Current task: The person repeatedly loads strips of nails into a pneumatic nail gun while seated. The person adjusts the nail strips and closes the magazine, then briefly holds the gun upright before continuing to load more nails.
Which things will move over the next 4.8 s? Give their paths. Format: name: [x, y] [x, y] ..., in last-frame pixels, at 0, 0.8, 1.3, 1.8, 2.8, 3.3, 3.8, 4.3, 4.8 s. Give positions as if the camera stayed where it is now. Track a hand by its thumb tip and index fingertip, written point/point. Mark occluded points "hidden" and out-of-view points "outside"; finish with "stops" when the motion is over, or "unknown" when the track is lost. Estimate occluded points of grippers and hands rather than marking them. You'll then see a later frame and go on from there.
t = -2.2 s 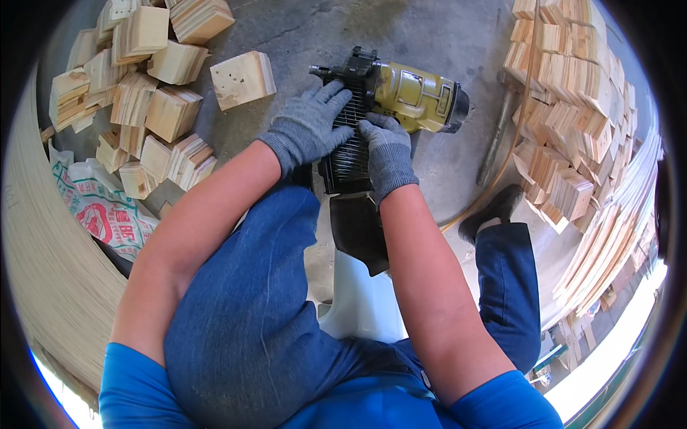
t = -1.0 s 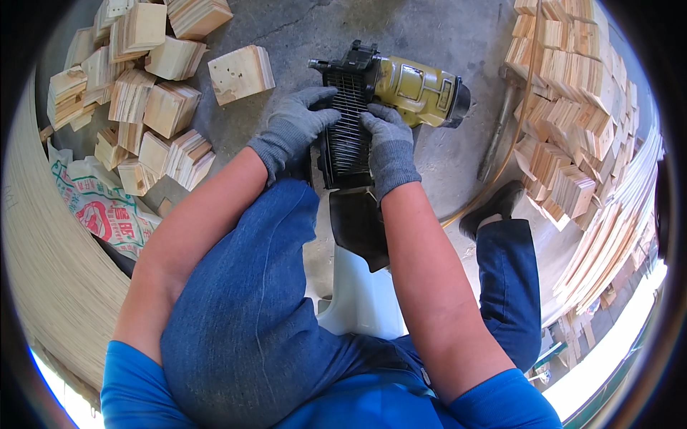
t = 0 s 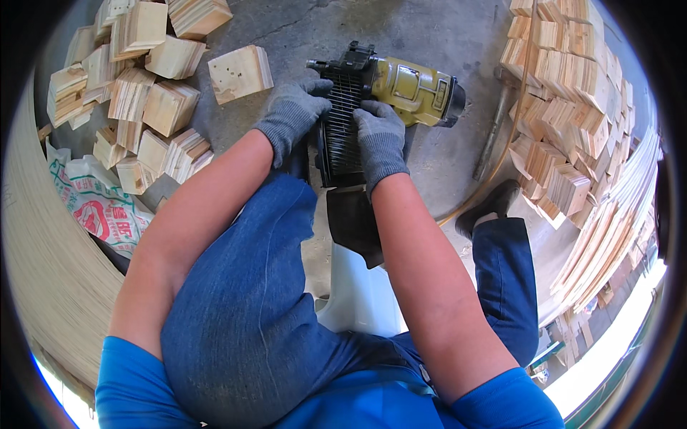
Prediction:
coil strip of nails: [342, 127] [340, 128] [339, 133] [341, 139] stops
left hand: [327, 106]/[326, 85] [326, 101]/[326, 80] [341, 97]/[334, 76] [349, 109]/[339, 77] [341, 112]/[336, 77] [345, 113]/[335, 76] [344, 111]/[335, 78] [337, 112]/[336, 81] [334, 110]/[333, 87]
right hand: [357, 111]/[362, 104] [359, 110]/[361, 104] [360, 107]/[360, 102] [360, 109]/[362, 102] [351, 114]/[359, 85] stops

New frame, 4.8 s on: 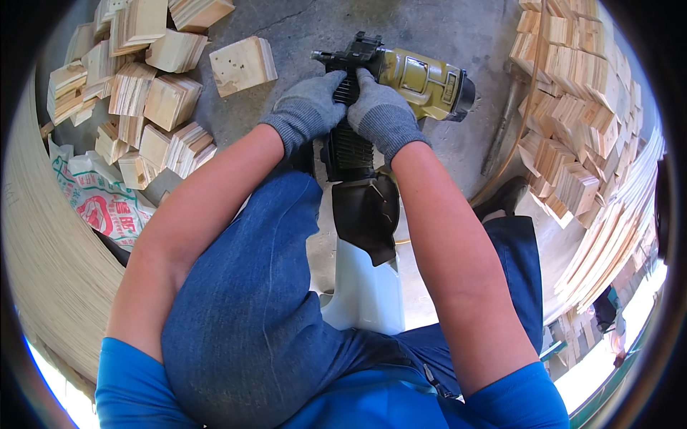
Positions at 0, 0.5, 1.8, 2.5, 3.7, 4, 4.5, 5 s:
coil strip of nails: [349, 137] [349, 136] [347, 132] [350, 121] [350, 125] [348, 127] [348, 126] [346, 135]
left hand: [340, 102]/[339, 79] [344, 103]/[337, 81] [341, 98]/[331, 59] [333, 103]/[329, 70] [340, 105]/[330, 71] [327, 85]/[332, 86] [330, 76]/[336, 82] [349, 88]/[347, 93]
right hand: [358, 106]/[366, 75] [355, 100]/[366, 79] [359, 103]/[365, 76] [368, 117]/[378, 99] [361, 103]/[366, 96] [355, 117]/[359, 105] [356, 116]/[360, 105] [352, 125]/[356, 114]

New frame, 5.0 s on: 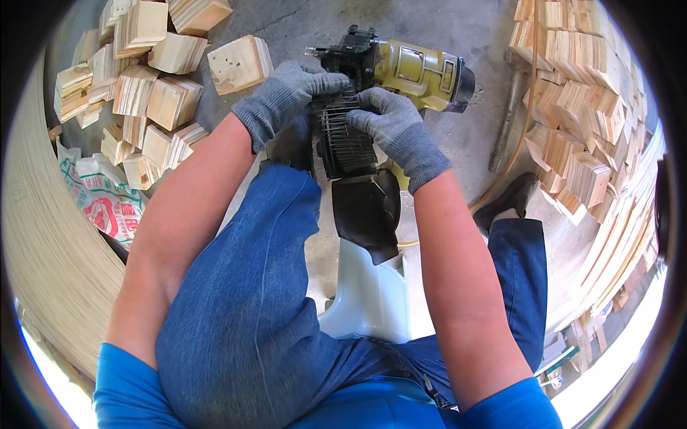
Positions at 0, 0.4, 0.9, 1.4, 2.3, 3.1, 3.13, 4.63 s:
coil strip of nails: [343, 129] [346, 126] [342, 128] [370, 131] [369, 129] [370, 133] [370, 136] [362, 147]
left hand: [344, 79]/[344, 86] [344, 80]/[342, 83] [335, 83]/[334, 89] [346, 90]/[347, 68] [345, 93]/[339, 62] [291, 87]/[295, 81] [283, 91]/[287, 84] [309, 400]/[319, 384]
right hand: [349, 117]/[353, 107] [356, 118]/[362, 111] [351, 121]/[357, 112] [399, 136]/[397, 129] [391, 129]/[390, 123] [401, 135]/[400, 128] [401, 137]/[400, 129] [383, 182]/[392, 156]

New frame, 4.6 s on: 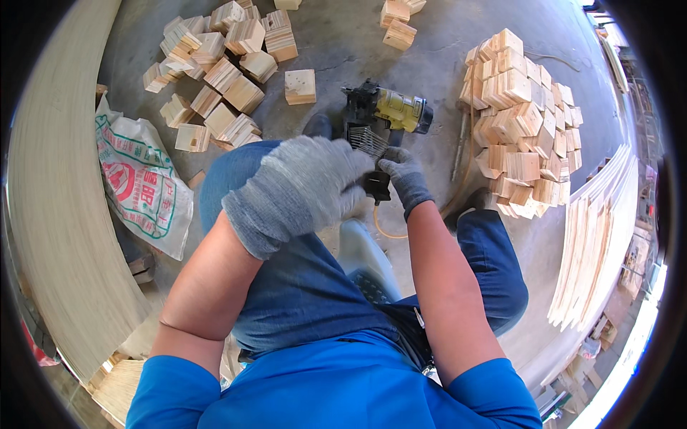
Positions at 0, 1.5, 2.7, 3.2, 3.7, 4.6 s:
left hand: [355, 192]/[365, 168] [365, 213]/[370, 193] [359, 212]/[365, 190] stops

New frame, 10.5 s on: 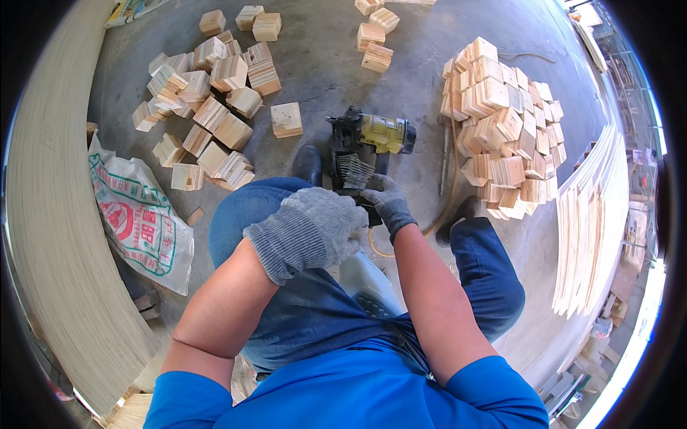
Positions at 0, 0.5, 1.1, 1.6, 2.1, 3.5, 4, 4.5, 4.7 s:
left hand: [353, 245]/[358, 227] [354, 243]/[356, 229] [361, 246]/[363, 234] [372, 257]/[378, 242] [388, 264]/[398, 248] [346, 198]/[344, 159] [357, 174]/[355, 159] [358, 166]/[357, 163] [355, 163]/[355, 161]
right hand: [363, 192]/[371, 177] [363, 191]/[369, 177] [368, 191]/[376, 176] [363, 193]/[375, 176] [366, 192]/[376, 174] [351, 187]/[358, 176] [362, 195]/[366, 183] [371, 178]/[374, 168] [374, 173]/[375, 167]

